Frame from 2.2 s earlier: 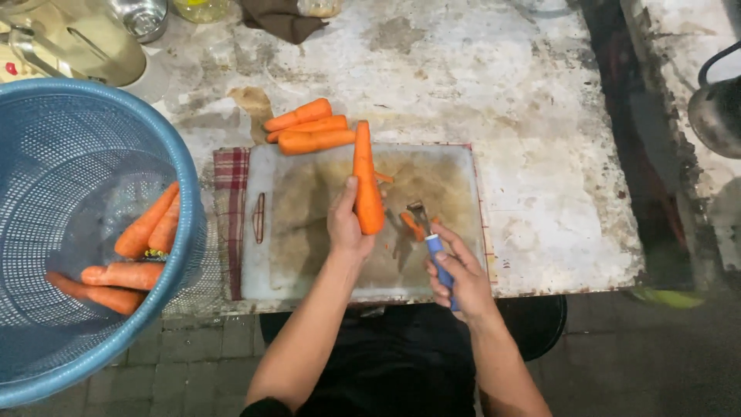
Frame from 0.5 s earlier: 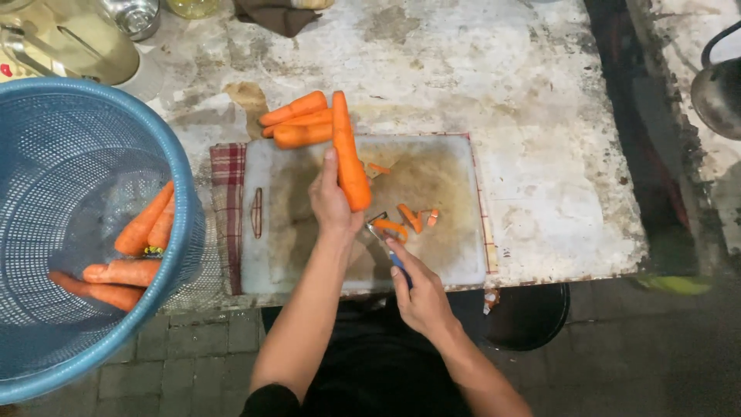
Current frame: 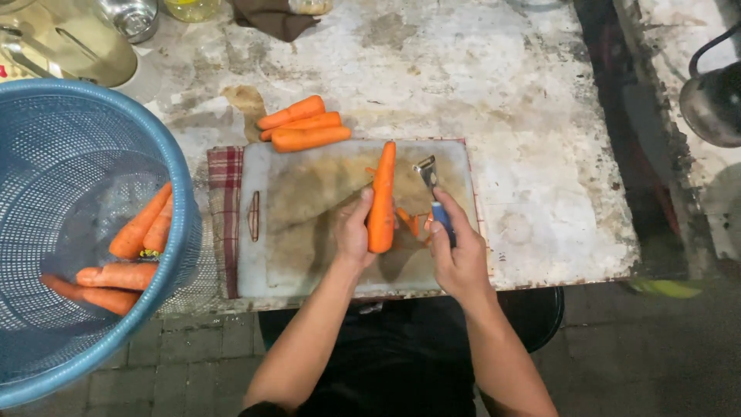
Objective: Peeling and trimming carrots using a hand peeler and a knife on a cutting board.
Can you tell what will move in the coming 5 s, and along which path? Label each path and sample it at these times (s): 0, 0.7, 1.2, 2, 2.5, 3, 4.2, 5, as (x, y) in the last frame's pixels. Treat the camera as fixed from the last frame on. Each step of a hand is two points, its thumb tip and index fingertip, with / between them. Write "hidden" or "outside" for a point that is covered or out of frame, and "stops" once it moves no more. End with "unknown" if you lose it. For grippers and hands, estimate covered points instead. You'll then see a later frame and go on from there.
long tapered carrot: (383, 199) (383, 201) (361, 169) (382, 198) (393, 207) (366, 175) (379, 199) (347, 156)
blue-handled peeler: (437, 202) (403, 218) (387, 248) (441, 222) (415, 205) (391, 248) (398, 210) (395, 251)
left hand: (369, 187)/(387, 197) (372, 189)/(383, 205) (350, 168)/(361, 183) (373, 192)/(383, 199) (380, 199)/(386, 216) (355, 170)/(362, 180) (370, 185)/(382, 199) (333, 149)/(352, 156)
right hand: (436, 225)/(436, 195) (403, 238)/(396, 206) (390, 267)/(382, 236) (441, 240)/(441, 208) (415, 225)/(414, 194) (393, 265)/(388, 234) (400, 228)/(394, 195) (402, 268)/(394, 240)

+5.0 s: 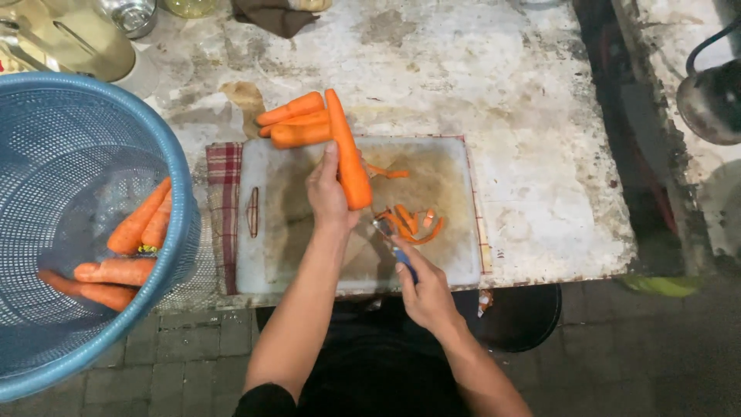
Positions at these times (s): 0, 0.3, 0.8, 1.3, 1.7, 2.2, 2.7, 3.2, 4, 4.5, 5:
long tapered carrot: (347, 152) (363, 185) (387, 209) (382, 192) (353, 164) (375, 183) (381, 202) (376, 188) (366, 178) (385, 204) (372, 185)
blue-handled peeler: (395, 248) (435, 224) (407, 193) (403, 226) (384, 261) (439, 217) (398, 176) (398, 229) (440, 230) (409, 188) (399, 232)
left hand: (334, 145)/(352, 152) (358, 173)/(368, 177) (378, 190)/(389, 211) (374, 177)/(382, 195) (341, 154)/(354, 167) (373, 169)/(379, 167) (374, 179)/(382, 196) (368, 171)/(378, 185) (358, 164)/(369, 169) (381, 183)/(386, 206) (363, 169)/(372, 188)
right hand: (401, 264)/(394, 237) (436, 241)/(432, 210) (410, 213)/(403, 179) (404, 247)/(398, 214) (392, 274)/(383, 244) (441, 234)/(440, 203) (406, 203)/(397, 168) (399, 248)/(391, 217) (444, 241)/(438, 211) (413, 213)/(406, 179) (401, 251)/(392, 220)

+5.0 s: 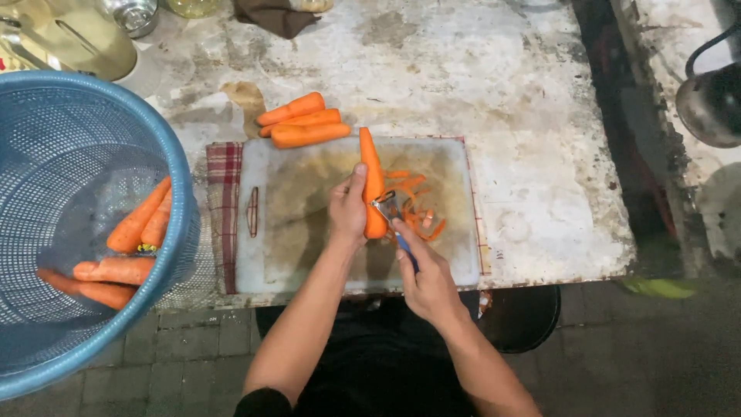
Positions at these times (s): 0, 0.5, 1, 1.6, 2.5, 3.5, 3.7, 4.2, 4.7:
long tapered carrot: (372, 185) (356, 171) (384, 209) (379, 201) (344, 160) (367, 191) (364, 178) (347, 175) (357, 210)
blue-handled peeler: (398, 233) (399, 258) (419, 200) (399, 222) (392, 255) (392, 228) (393, 238) (429, 241) (417, 215)
left hand: (363, 170)/(372, 189) (337, 153)/(357, 159) (382, 185)/(389, 202) (373, 180)/(378, 201) (328, 137)/(347, 139) (355, 160)/(372, 167) (351, 150)/(368, 153) (310, 145)/(334, 141) (345, 200)/(327, 193)
right hand: (400, 252)/(392, 221) (405, 270)/(397, 242) (422, 221)/(418, 187) (404, 241)/(396, 209) (401, 270)/(391, 240) (395, 247)/(385, 216) (396, 262)/(386, 230) (429, 251)/(426, 228) (390, 225)/(406, 212)

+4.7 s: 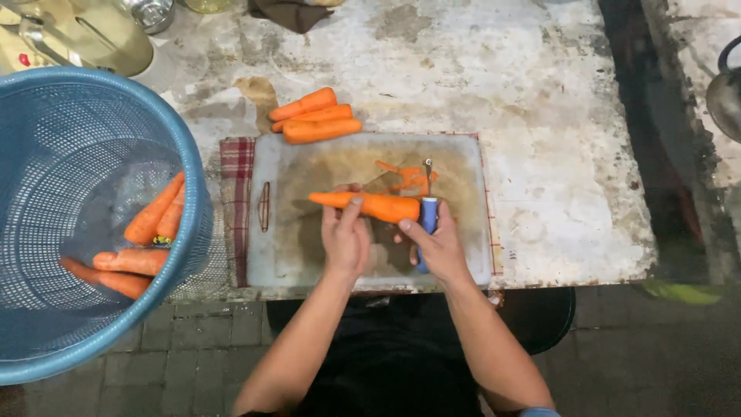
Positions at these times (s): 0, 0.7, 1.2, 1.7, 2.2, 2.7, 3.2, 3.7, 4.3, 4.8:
long tapered carrot: (368, 205) (354, 217) (359, 222) (368, 229) (368, 222) (369, 211) (367, 210) (369, 219) (373, 220) (375, 210)
blue-handled peeler: (428, 211) (431, 208) (421, 200) (416, 202) (413, 189) (435, 181) (439, 188) (423, 200) (423, 191) (421, 182)
left hand: (356, 195)/(339, 188) (370, 234)/(364, 211) (375, 239)/(366, 222) (376, 245)/(374, 230) (379, 231)/(369, 221) (379, 229)/(374, 215) (377, 229)/(372, 215) (374, 239)/(374, 223) (379, 229)/(370, 221) (383, 225)/(373, 213)
right hand: (401, 220)/(417, 207) (444, 216)/(432, 202) (385, 208)/(415, 213) (383, 212)/(418, 214) (385, 196)/(415, 206) (406, 187)/(431, 192) (411, 188)/(435, 198) (387, 210)/(415, 216) (390, 198)/(421, 201) (388, 190)/(419, 190)

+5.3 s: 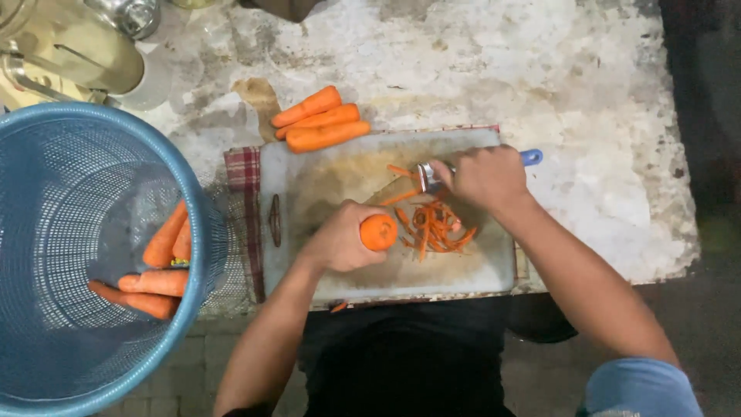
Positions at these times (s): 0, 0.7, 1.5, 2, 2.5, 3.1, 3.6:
long tapered carrot: (377, 232) (378, 245) (375, 211) (319, 203) (310, 162) (310, 153) (310, 153)
blue-handled peeler: (477, 168) (434, 230) (469, 167) (524, 166) (559, 172) stops
pile of carrot peels: (432, 222) (432, 222) (432, 222) (432, 222) (425, 227) (452, 238) (458, 227)
left hand: (384, 250)/(391, 234) (392, 269)/(391, 253) (386, 233)/(381, 217) (354, 207)/(335, 183) (351, 181)/(329, 143) (458, 258)/(428, 196) (435, 241)/(444, 209)
right hand: (436, 167)/(461, 173) (394, 238)/(429, 236) (436, 170)/(455, 176) (520, 175)/(530, 158) (419, 224)/(416, 169) (465, 255)/(449, 211) (455, 241)/(474, 197)

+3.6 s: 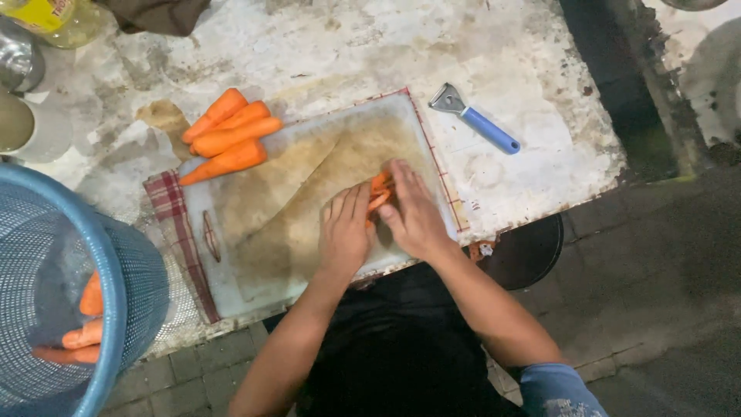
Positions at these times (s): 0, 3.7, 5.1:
blue-handled peeler: (474, 118) hidden (439, 195)
short carrot with green stem end: (110, 277) (110, 277) (300, 227)
left hand: (372, 216)/(369, 182) (101, 276)/(102, 260) (308, 249)/(295, 213)

